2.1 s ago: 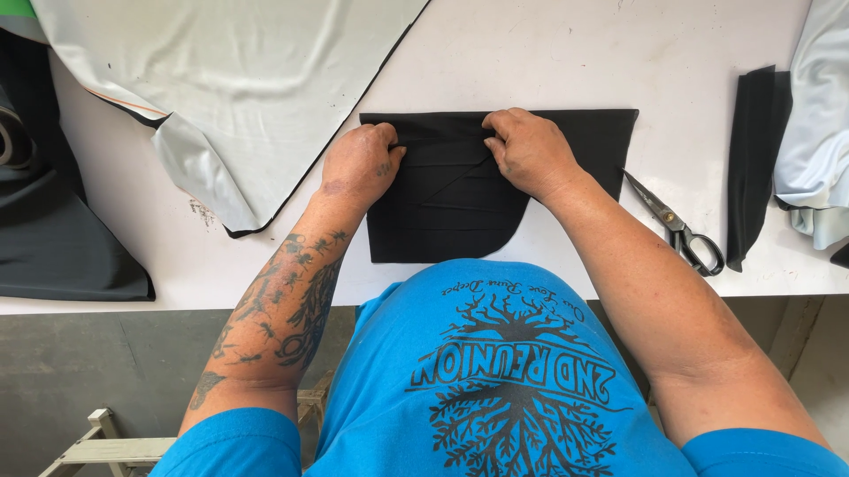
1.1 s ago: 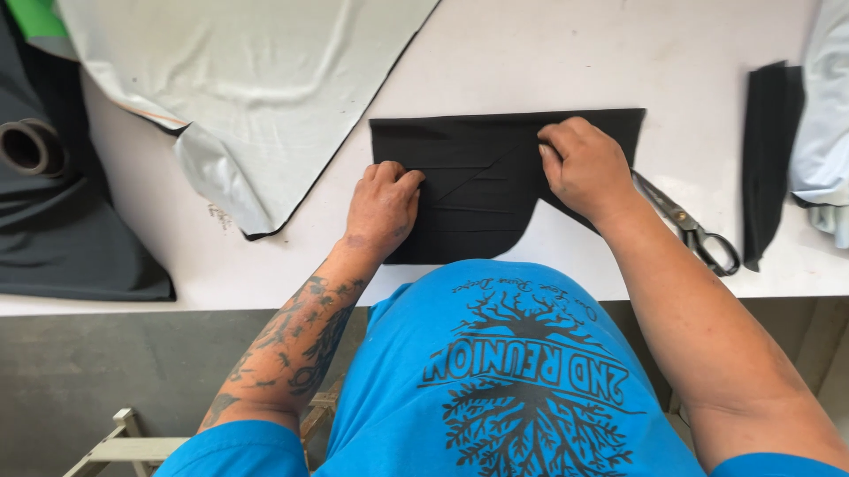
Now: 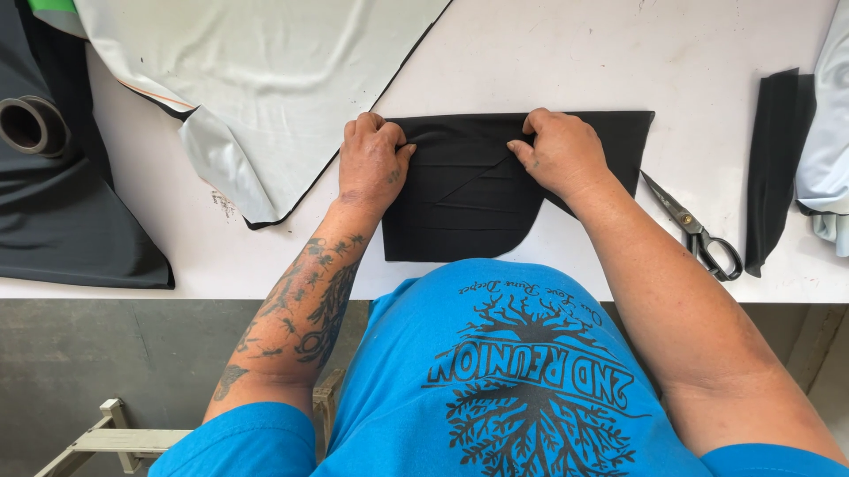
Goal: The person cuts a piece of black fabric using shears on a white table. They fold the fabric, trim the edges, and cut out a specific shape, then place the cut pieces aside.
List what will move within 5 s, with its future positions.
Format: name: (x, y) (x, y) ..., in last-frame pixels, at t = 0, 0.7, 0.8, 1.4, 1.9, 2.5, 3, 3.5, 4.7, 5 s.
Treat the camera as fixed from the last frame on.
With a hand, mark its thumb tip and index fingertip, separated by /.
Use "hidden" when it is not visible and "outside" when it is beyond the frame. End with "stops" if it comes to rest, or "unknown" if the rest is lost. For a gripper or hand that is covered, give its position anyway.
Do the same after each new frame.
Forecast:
left hand: (409, 148)/(398, 147) (409, 143)/(398, 149) (410, 141)/(398, 146) (404, 124)/(400, 116) (397, 122)/(392, 108) (396, 120)/(389, 105) (419, 218)/(406, 215) (426, 223)/(413, 222) (437, 189)/(428, 195) (437, 190)/(425, 193)
right hand: (518, 143)/(528, 132) (519, 145)/(527, 136) (519, 145)/(523, 142) (514, 126)/(516, 123) (511, 123)/(511, 118) (511, 118)/(513, 117) (514, 166)/(515, 154) (505, 170)/(509, 160) (510, 134)/(509, 131) (509, 131)/(509, 129)

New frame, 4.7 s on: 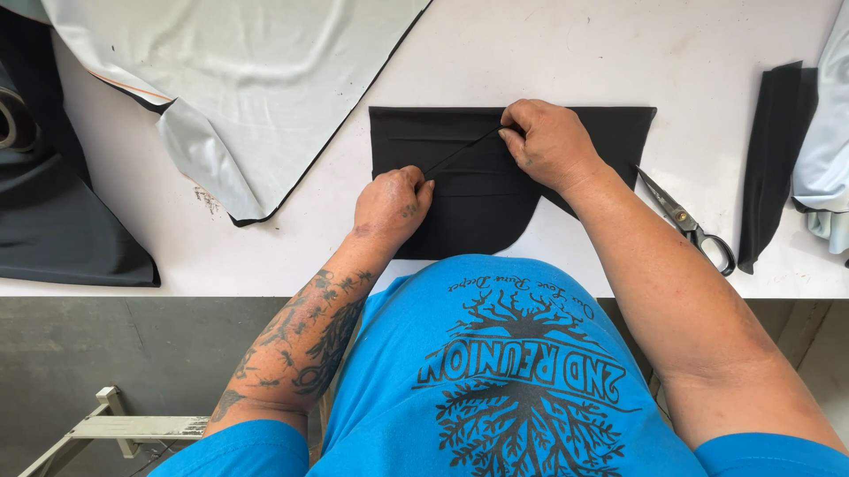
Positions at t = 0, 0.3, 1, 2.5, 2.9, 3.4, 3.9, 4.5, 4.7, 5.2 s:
left hand: (430, 187)/(421, 193) (430, 188)/(417, 191) (397, 197)/(387, 190) (438, 228)/(437, 190) (433, 234)/(429, 193) (427, 230)/(413, 191) (440, 224)/(431, 188) (490, 201)/(476, 134) (493, 197)/(470, 133) (493, 197)/(470, 132)
right hand: (505, 130)/(504, 127) (504, 127)/(504, 125) (507, 132)/(506, 125) (508, 133)/(507, 126) (508, 134)/(506, 125) (508, 135)/(506, 125) (511, 131)/(507, 121) (519, 163)/(526, 137) (518, 138)/(521, 124) (504, 115)/(511, 116)

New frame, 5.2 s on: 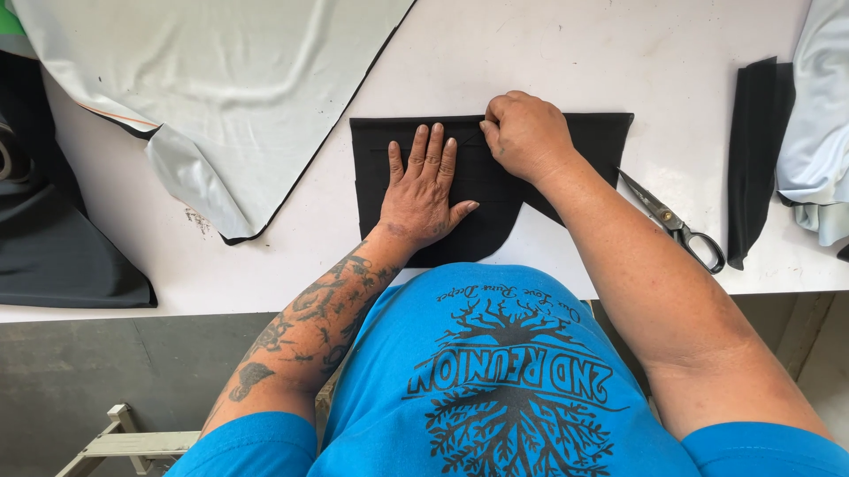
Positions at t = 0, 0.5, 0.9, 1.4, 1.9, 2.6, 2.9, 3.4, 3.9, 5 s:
black fabric piece: (475, 182) (475, 182) (483, 177) (483, 177) (483, 177) (482, 177) (481, 178) (477, 180) (472, 181) (432, 188)
black-handled metal shears: (671, 221) (671, 221) (671, 221) (675, 226) (595, 322) (550, 264) (546, 263) (527, 245) (514, 227) (529, 212)
left hand: (477, 205)/(451, 141) (477, 203)/(453, 141) (474, 203)/(447, 141) (472, 227)/(454, 163) (476, 220)/(455, 159) stops
right hand: (483, 123)/(491, 124) (486, 120)/(492, 117) (673, 194)/(678, 180) (676, 270)/(688, 244) (600, 355)/(597, 309) (553, 301)/(551, 265) (547, 300)/(547, 264) (525, 287)/(531, 253) (509, 272)/(517, 241) (519, 261)/(531, 228)

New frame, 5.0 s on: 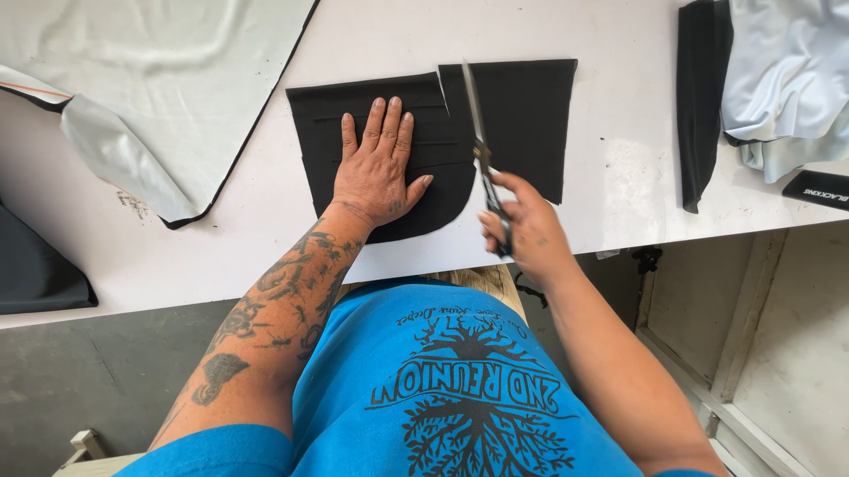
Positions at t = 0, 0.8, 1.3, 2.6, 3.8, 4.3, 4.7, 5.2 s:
black fabric piece: (387, 154) (453, 150) (439, 151) (438, 150) (433, 150) (433, 145) (464, 131) (469, 130)
black-handled metal shears: (484, 162) (594, 348) (538, 273) (494, 231) (456, 189) (438, 167) (441, 237) (703, 394)
left hand: (432, 178)/(409, 117) (467, 230)/(494, 171) (422, 271)/(436, 234) (422, 272)/(436, 234) (420, 272)/(438, 234) (421, 272)/(437, 234) (416, 280)/(423, 244) (507, 214)/(488, 144)
right hand: (480, 218)/(490, 184) (588, 388)/(597, 361) (555, 314)/(550, 284) (511, 275)/(513, 246) (471, 236)/(478, 211) (454, 216)/(461, 193) (471, 285)/(472, 257) (698, 429)/(705, 415)

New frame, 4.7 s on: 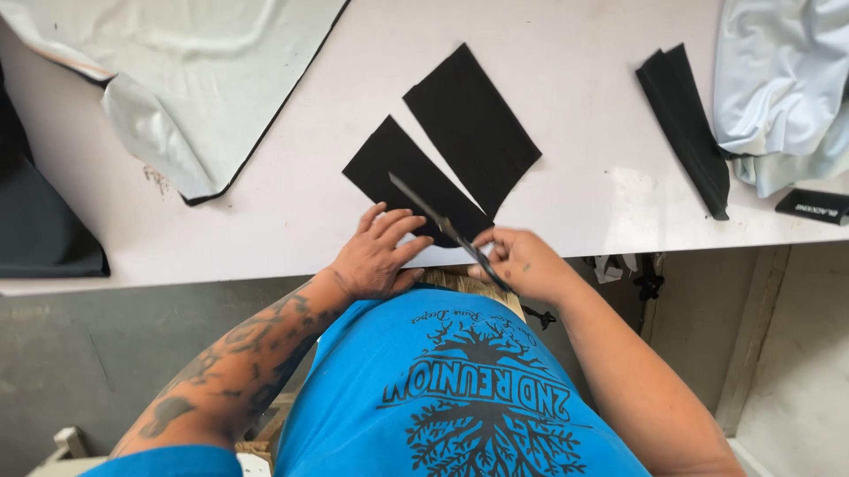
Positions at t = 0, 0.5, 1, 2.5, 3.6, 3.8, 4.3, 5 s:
black fabric piece: (474, 129) (478, 127) (458, 160) (454, 157) (457, 158) (456, 158) (454, 158) (436, 168)
black-handled metal shears: (447, 228) (701, 404) (534, 295) (507, 249) (499, 194) (499, 187) (497, 168) (525, 196)
left hand: (420, 270)/(429, 234) (511, 209)/(495, 142) (458, 240)/(467, 174) (460, 232)/(469, 173) (458, 232)/(471, 172) (458, 232)/(472, 171) (457, 232)/(472, 171) (407, 236)/(438, 184)
right hand: (473, 275)/(476, 250) (696, 439)/(703, 426) (537, 337)/(541, 310) (499, 290)/(514, 267) (491, 238)/(508, 219) (492, 232)/(508, 214) (488, 209)/(505, 192) (539, 277)/(543, 260)

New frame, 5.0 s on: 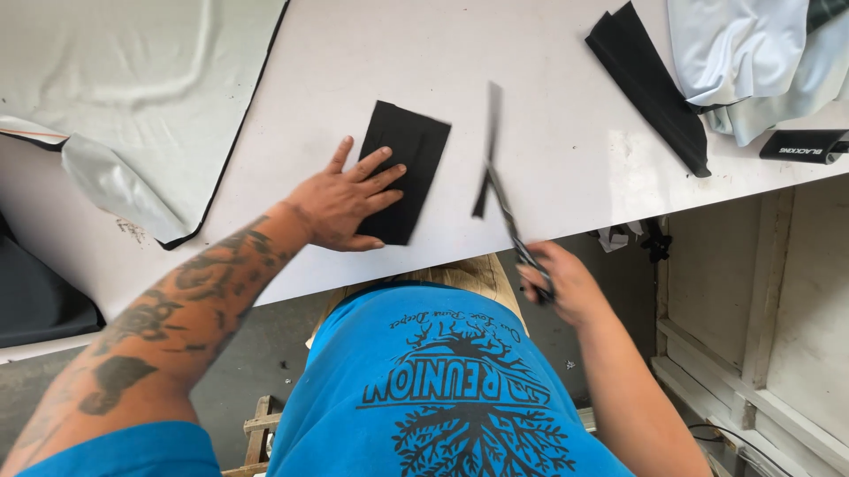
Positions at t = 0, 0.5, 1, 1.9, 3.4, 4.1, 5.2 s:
black fabric piece: (401, 172) (382, 192) (378, 192) (377, 194) (373, 197) (453, 143) (447, 146)
black-handled metal shears: (496, 186) (562, 296) (508, 213) (487, 209) (460, 202) (596, 326) (496, 240)
left hand: (382, 245)/(405, 188) (391, 263)/(395, 206) (409, 254)/(395, 194) (409, 254)/(395, 193) (410, 253)/(394, 193) (420, 176)/(391, 130) (424, 204)/(412, 149)
right hand: (521, 266)/(525, 247) (572, 334)/(574, 304) (538, 246)/(532, 218) (516, 245)/(512, 216) (481, 248)/(486, 222) (593, 364)/(604, 341) (504, 283)/(508, 252)

